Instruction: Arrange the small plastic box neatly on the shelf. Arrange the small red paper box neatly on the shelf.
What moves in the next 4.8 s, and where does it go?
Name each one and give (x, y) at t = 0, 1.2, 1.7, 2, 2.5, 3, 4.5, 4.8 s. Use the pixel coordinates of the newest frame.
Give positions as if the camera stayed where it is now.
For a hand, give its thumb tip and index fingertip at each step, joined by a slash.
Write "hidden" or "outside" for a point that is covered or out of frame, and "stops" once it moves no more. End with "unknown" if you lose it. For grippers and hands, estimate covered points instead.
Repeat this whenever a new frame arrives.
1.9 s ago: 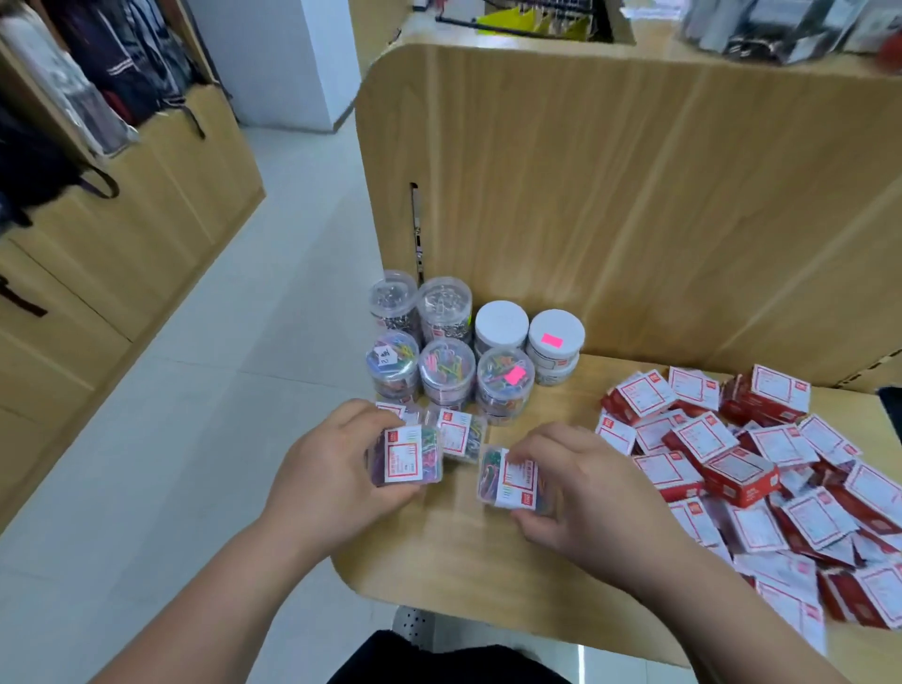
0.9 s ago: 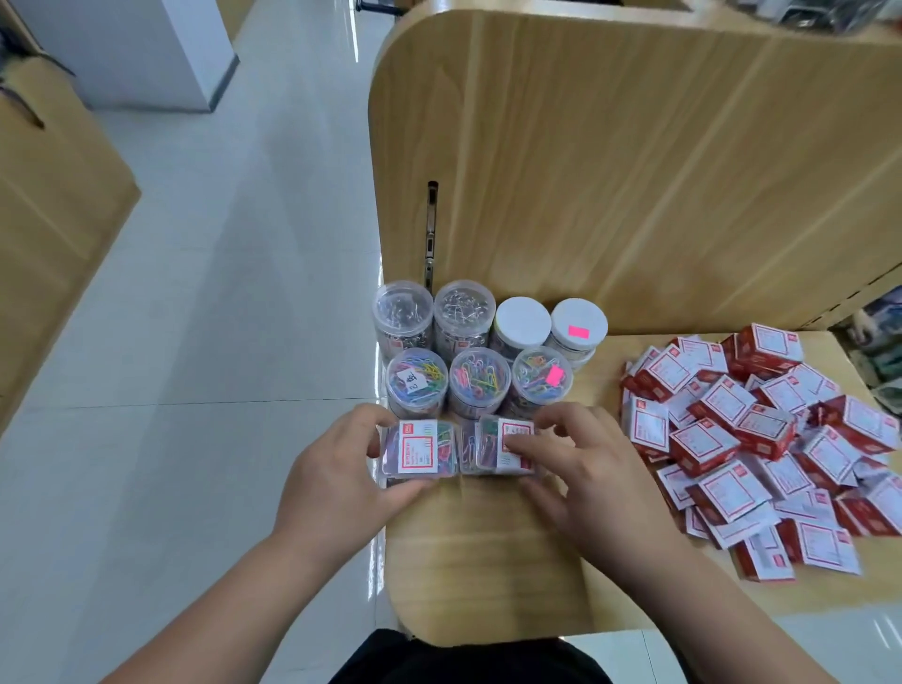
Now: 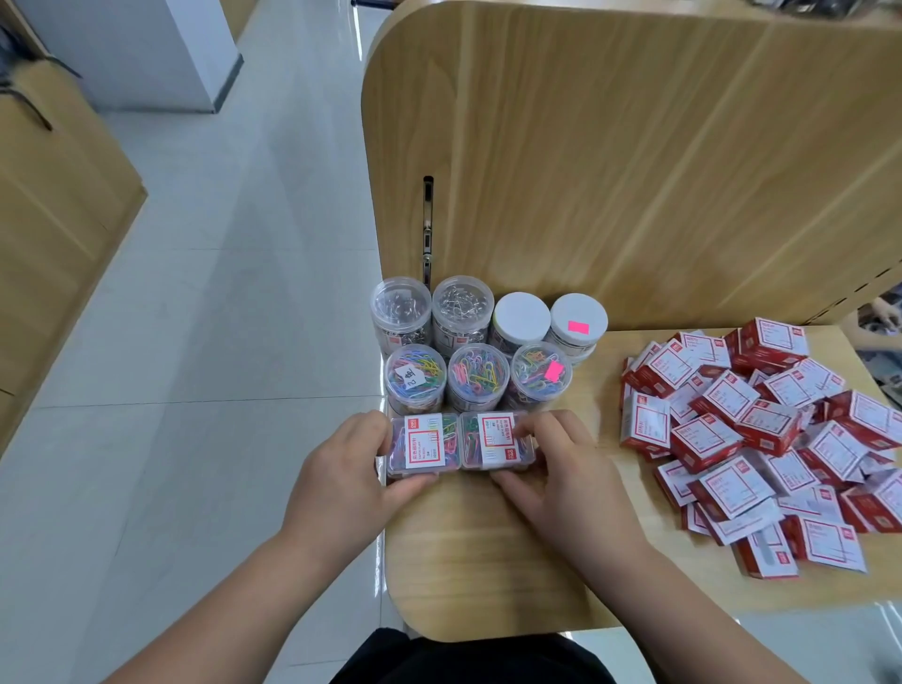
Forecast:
small red paper box: (647, 420) (649, 420) (613, 425) (601, 441) (594, 437) (593, 439) (601, 418) (595, 400)
small red paper box: (767, 424) (767, 427) (774, 420) (738, 405) (643, 425) (635, 442) (607, 392) (602, 373)
left hand: (431, 483)/(381, 460) (699, 452)/(662, 398) (628, 458)/(635, 414) (604, 467)/(614, 448) (606, 473)/(608, 415) (602, 464)/(603, 397) (615, 496)/(594, 404) (607, 471)/(592, 386)
right hand: (496, 478)/(515, 437) (751, 444)/(765, 417) (778, 434)/(779, 408) (742, 428)/(756, 398) (651, 461)/(655, 420) (668, 448)/(629, 428) (638, 456)/(634, 404) (649, 437)/(627, 376)

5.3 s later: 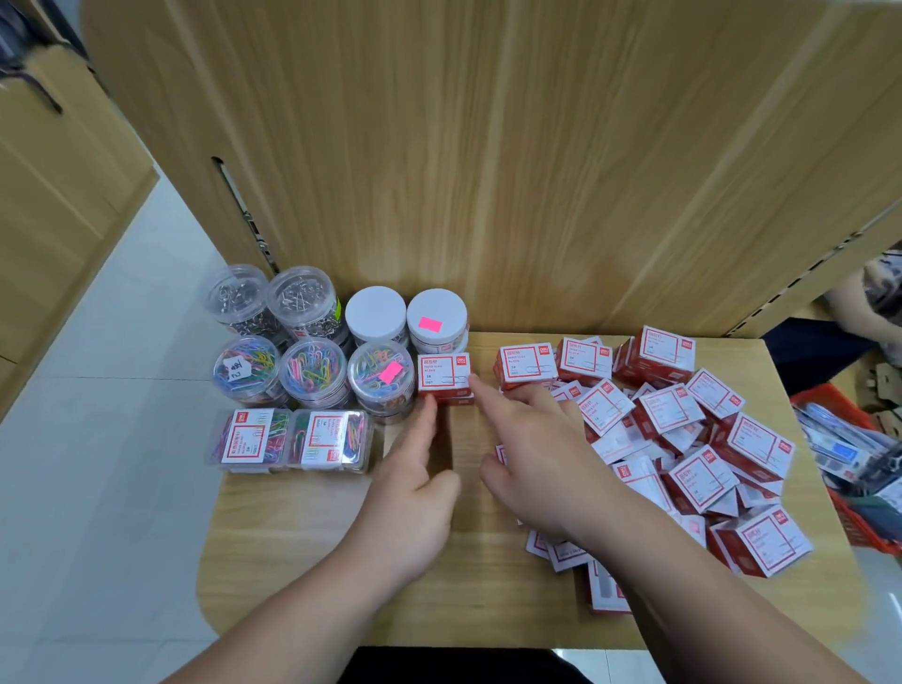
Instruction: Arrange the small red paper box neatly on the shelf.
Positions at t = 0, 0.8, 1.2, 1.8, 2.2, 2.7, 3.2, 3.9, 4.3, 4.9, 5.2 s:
small red paper box: (527, 364) (528, 369) (480, 405) (395, 467) (412, 441) (408, 445) (399, 439) (396, 440) (414, 441) stops
small red paper box: hidden (596, 353) (652, 385) (548, 435) (482, 446) (453, 433) (449, 421) (451, 440) stops
small red paper box: (551, 451) (551, 451) (551, 451) (551, 451) (551, 451) (551, 451) (551, 451) (551, 451) (551, 451) (550, 446) (517, 445)
left hand: (453, 479)/(442, 386) (536, 419)/(542, 381) (544, 378)/(519, 366) (413, 489)/(404, 445) (415, 472)/(400, 429) (394, 473)/(378, 452) (377, 465)/(354, 469) (387, 471)/(367, 459) (445, 484)/(419, 463) (575, 472)/(550, 439) (527, 473)/(522, 441)
right hand: (482, 446)/(470, 360) (584, 376)/(594, 338) (634, 417)/(647, 362) (546, 467)/(564, 419) (492, 480)/(522, 456) (470, 458)/(495, 447) (473, 448)/(488, 437) (482, 458)/(485, 449) (530, 435)/(541, 413) (602, 558)/(598, 503) (594, 555)/(575, 491)

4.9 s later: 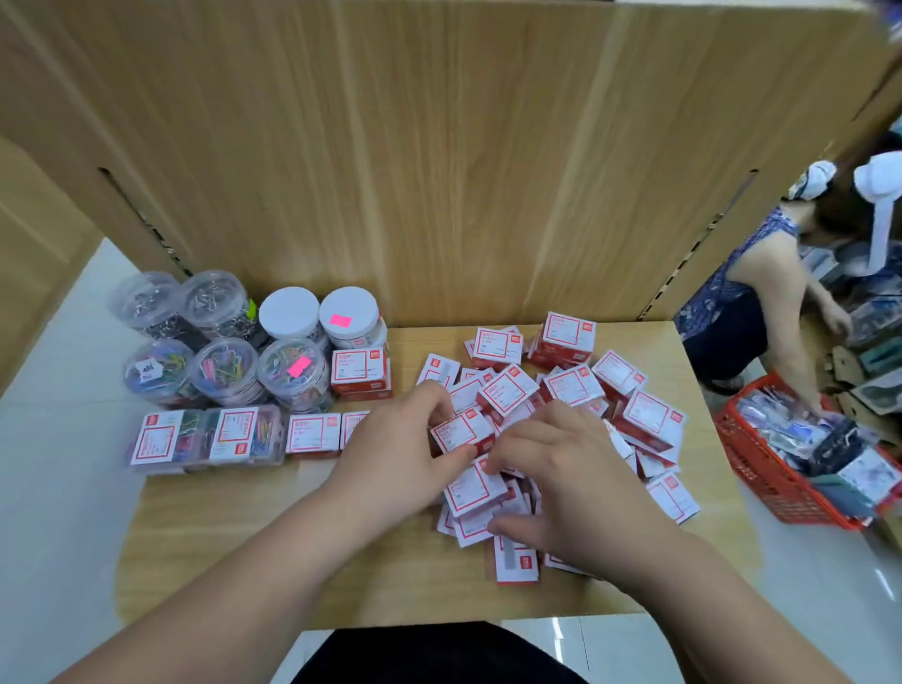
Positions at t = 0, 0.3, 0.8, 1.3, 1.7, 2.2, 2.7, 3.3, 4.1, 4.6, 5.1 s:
small red paper box: (462, 430) (427, 431) (317, 429) (312, 431) (315, 429) (310, 430) stops
small red paper box: (475, 488) (470, 488) (415, 431) (363, 419) (371, 423) (362, 422) stops
small red paper box: (507, 391) (507, 391) (507, 391) (507, 391) (507, 391) (507, 391) (509, 391) (504, 392) (225, 513) (154, 510) (153, 493)
small red paper box: (601, 450) (601, 450) (601, 450) (601, 450) (601, 450) (599, 451) (597, 452) (599, 444) (338, 488) (230, 513) (214, 488)
left hand: (476, 452)/(453, 422) (430, 455)/(421, 424) (307, 449)/(301, 435) (287, 458)/(267, 438) (284, 454)/(265, 430) (376, 466)/(363, 421) (511, 429)/(485, 392) (511, 415)/(499, 384) (211, 540)/(225, 497) (125, 535)/(146, 512) (120, 516)/(116, 508)
right hand: (496, 530)/(495, 478) (490, 528)/(474, 469) (415, 460)/(425, 424) (363, 447)/(381, 419) (382, 459)/(388, 422) (439, 443)/(470, 427) (602, 493)/(591, 431) (613, 472)/(596, 436) (343, 523)/(336, 479) (237, 543)/(230, 519) (222, 517)/(219, 500)

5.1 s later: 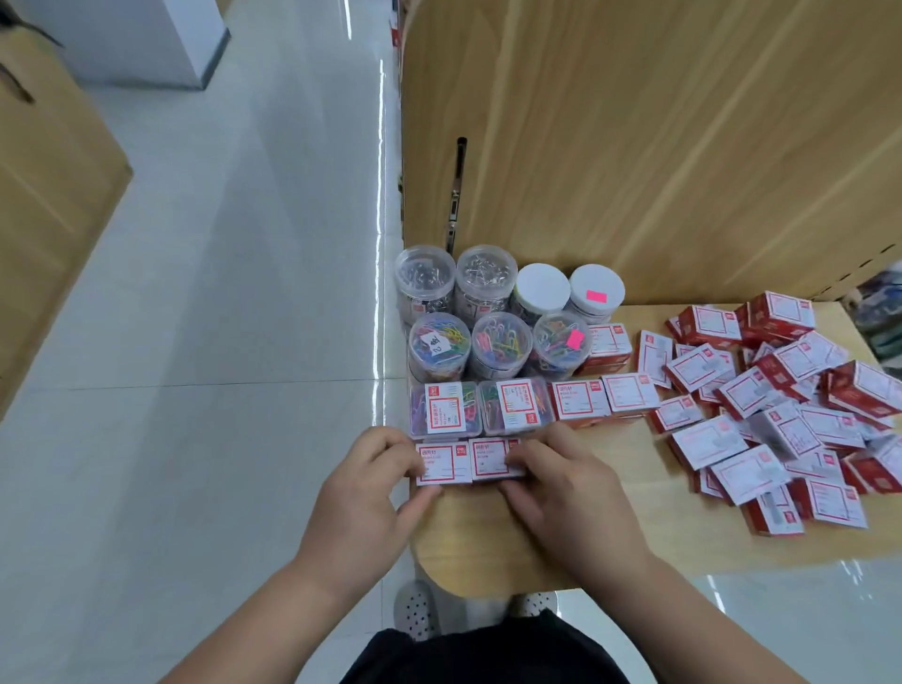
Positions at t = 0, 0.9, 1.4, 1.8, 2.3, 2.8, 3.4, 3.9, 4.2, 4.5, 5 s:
small red paper box: (786, 430) (786, 430) (786, 430) (790, 436) (770, 448) (581, 486) (560, 472) (557, 453) (547, 454) stops
small red paper box: (879, 465) (879, 465) (890, 463) (877, 463) (846, 446) (658, 467) (607, 461) (602, 450) (592, 449) (593, 448) (602, 449)
left hand: (436, 484)/(424, 477) (687, 511)/(668, 475) (828, 477)/(790, 420) (813, 456)/(798, 406) (782, 479)/(793, 409) (586, 520)/(602, 509) (556, 502)/(541, 487) (534, 473)/(541, 474) (495, 487)/(469, 486) (463, 482)/(424, 484) (468, 483)/(429, 495)
right hand: (505, 484)/(512, 467) (722, 475)/(736, 475) outside/(894, 440) outside (881, 475)/(880, 426) (681, 496)/(682, 455) (618, 489)/(626, 458) (620, 478)/(627, 451) (601, 478)/(611, 446) (588, 478)/(610, 444) (598, 479)/(621, 448)

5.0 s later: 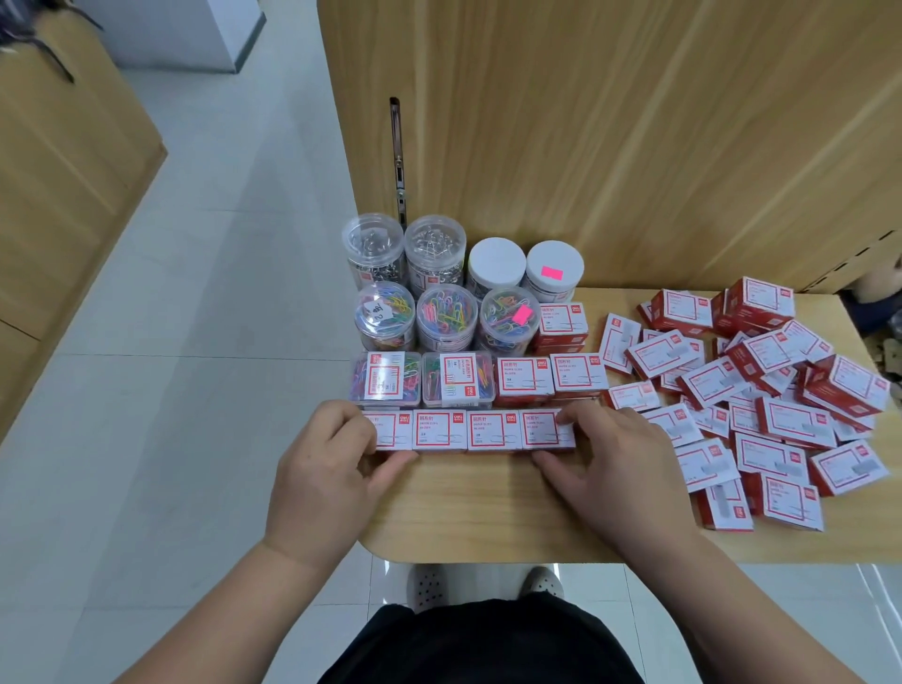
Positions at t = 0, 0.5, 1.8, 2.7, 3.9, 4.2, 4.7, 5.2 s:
small red paper box: (762, 354) (762, 354) (758, 359) (412, 446) (377, 425) stops
small red paper box: (853, 385) (853, 385) (860, 376) (524, 444) (437, 425) stops
left hand: (405, 452)/(359, 458) (584, 457)/(554, 431) (760, 383)/(745, 341) (406, 477)/(402, 421) (371, 455)/(365, 421) (401, 449)/(355, 403) (652, 391)/(617, 345) (695, 325)/(683, 282)
right hand: (539, 458)/(564, 429) (644, 447)/(666, 425) (869, 395)/(869, 362) (536, 469)/(530, 427) (451, 451)/(447, 428) (469, 439)/(475, 407) (695, 388)/(699, 366) (780, 331)/(788, 289)

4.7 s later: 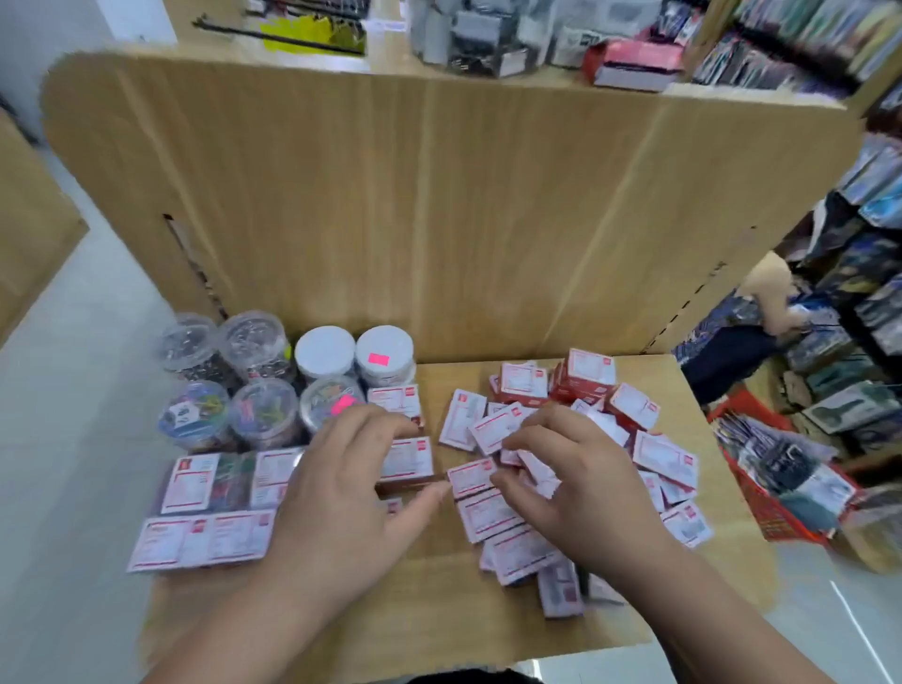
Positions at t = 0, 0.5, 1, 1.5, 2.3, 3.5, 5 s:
small red paper box: (523, 381) (523, 381) (519, 383) (390, 512) (319, 524) (304, 527) (304, 527)
small red paper box: (591, 369) (589, 369) (595, 367) (497, 466) (381, 517) (363, 516) hidden
small red paper box: hidden hidden hidden (578, 379) (578, 379) (578, 379) (486, 420)
left hand: (442, 484)/(415, 436) (528, 398)/(516, 356) (537, 396)/(532, 358) (418, 532)/(395, 480) (326, 547)/(304, 517) (261, 566)/(132, 474) (496, 447)/(483, 399)
right hand: (500, 471)/(508, 447) (602, 399)/(607, 358) (602, 386)/(599, 356) (512, 491)/(498, 438) (392, 543)/(400, 515) (367, 545)/(409, 502) (625, 405)/(634, 381)

